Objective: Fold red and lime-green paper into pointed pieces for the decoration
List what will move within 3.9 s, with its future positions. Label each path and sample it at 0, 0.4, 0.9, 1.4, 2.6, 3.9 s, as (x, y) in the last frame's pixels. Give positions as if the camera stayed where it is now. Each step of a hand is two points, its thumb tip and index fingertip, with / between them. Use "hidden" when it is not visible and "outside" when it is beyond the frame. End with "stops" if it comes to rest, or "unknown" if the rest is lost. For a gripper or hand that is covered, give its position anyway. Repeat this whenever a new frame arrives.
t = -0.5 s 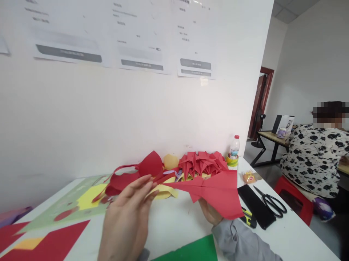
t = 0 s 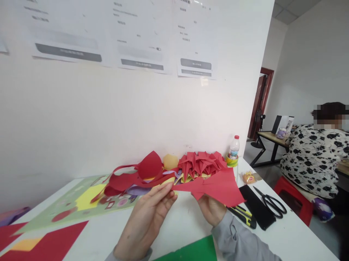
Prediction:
red folded paper piece: (210, 188) (213, 179) (201, 182) (193, 168) (199, 157) hidden
left hand: (172, 187)/(173, 182) (181, 191)/(177, 190) (182, 191)/(181, 188) (192, 193)/(180, 185) (202, 155)/(198, 154) (64, 227)/(58, 224)
right hand: (202, 188)/(204, 181) (202, 185)/(204, 180) (199, 186)/(198, 183) (199, 183)/(199, 184) (216, 174)/(218, 178) (181, 217)/(189, 219)

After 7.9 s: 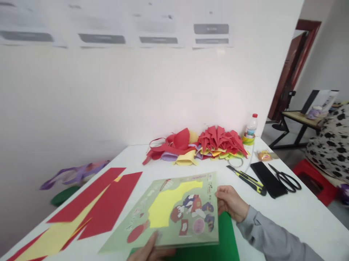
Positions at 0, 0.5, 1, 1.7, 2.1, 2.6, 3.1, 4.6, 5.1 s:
plastic-wrapped pack of colored paper: (169, 210) (180, 213) (183, 200) (179, 215) (168, 224) (168, 223) (170, 223) (172, 219) (175, 218)
right hand: (213, 194)/(216, 198) (217, 191)/(218, 196) (219, 190)/(219, 189) (211, 212)/(214, 201) (217, 245)/(215, 222) (229, 216)/(229, 219) (221, 209)/(224, 209) (232, 202)/(228, 196) (224, 199)/(225, 200)

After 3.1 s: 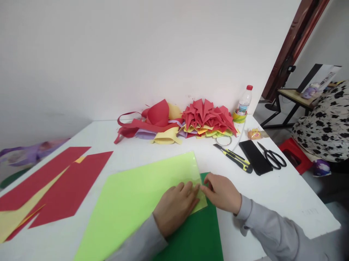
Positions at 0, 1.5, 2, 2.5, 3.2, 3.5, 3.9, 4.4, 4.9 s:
plastic-wrapped pack of colored paper: (142, 205) (144, 202) (149, 199) (146, 200) (149, 194) (153, 194) (150, 197) (161, 196) (144, 193)
left hand: (195, 197)/(197, 190) (203, 189)/(203, 164) (201, 185)/(199, 170) (191, 178)/(197, 179) (188, 182)/(197, 181) (190, 181)/(197, 179) (189, 177)/(191, 168) (171, 163)/(177, 159) (170, 177)/(183, 171)
right hand: (203, 187)/(206, 188) (215, 180)/(211, 175) (206, 177)/(208, 179) (202, 177)/(205, 178) (195, 177)/(202, 176) (194, 177)/(201, 180) (200, 176)/(201, 184) (209, 168)/(206, 170) (214, 167)/(210, 173)

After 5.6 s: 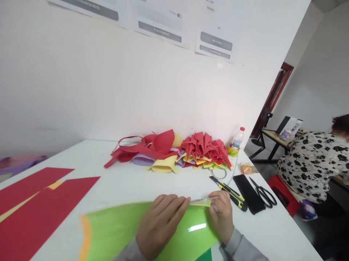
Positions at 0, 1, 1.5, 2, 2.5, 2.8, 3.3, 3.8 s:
plastic-wrapped pack of colored paper: (142, 232) (142, 232) (145, 232) (141, 233) (126, 226) (105, 236) (61, 260) outside
lime-green paper sheet: hidden hidden (180, 233) (178, 228) (186, 223) (190, 222) (179, 224) hidden
left hand: (178, 210)/(191, 201) (179, 209)/(190, 200) (177, 205)/(190, 195) (179, 194)/(187, 182) (187, 184)/(188, 184) (181, 185)/(180, 188) (166, 189)/(164, 193) (160, 193)/(158, 196)
right hand: (213, 201)/(210, 209) (210, 200)/(208, 207) (210, 202)/(204, 204) (210, 201)/(205, 200) (213, 195)/(212, 200) (232, 180)/(231, 186) (224, 190)/(226, 194) unknown

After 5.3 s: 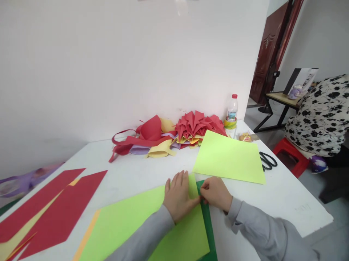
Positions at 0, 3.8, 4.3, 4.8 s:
plastic-wrapped pack of colored paper: (145, 225) (47, 176) (57, 170) (69, 162)
left hand: (197, 194)/(187, 172) (10, 177)/outside unknown
right hand: (204, 193)/(202, 200) (191, 196)/(187, 188) unknown

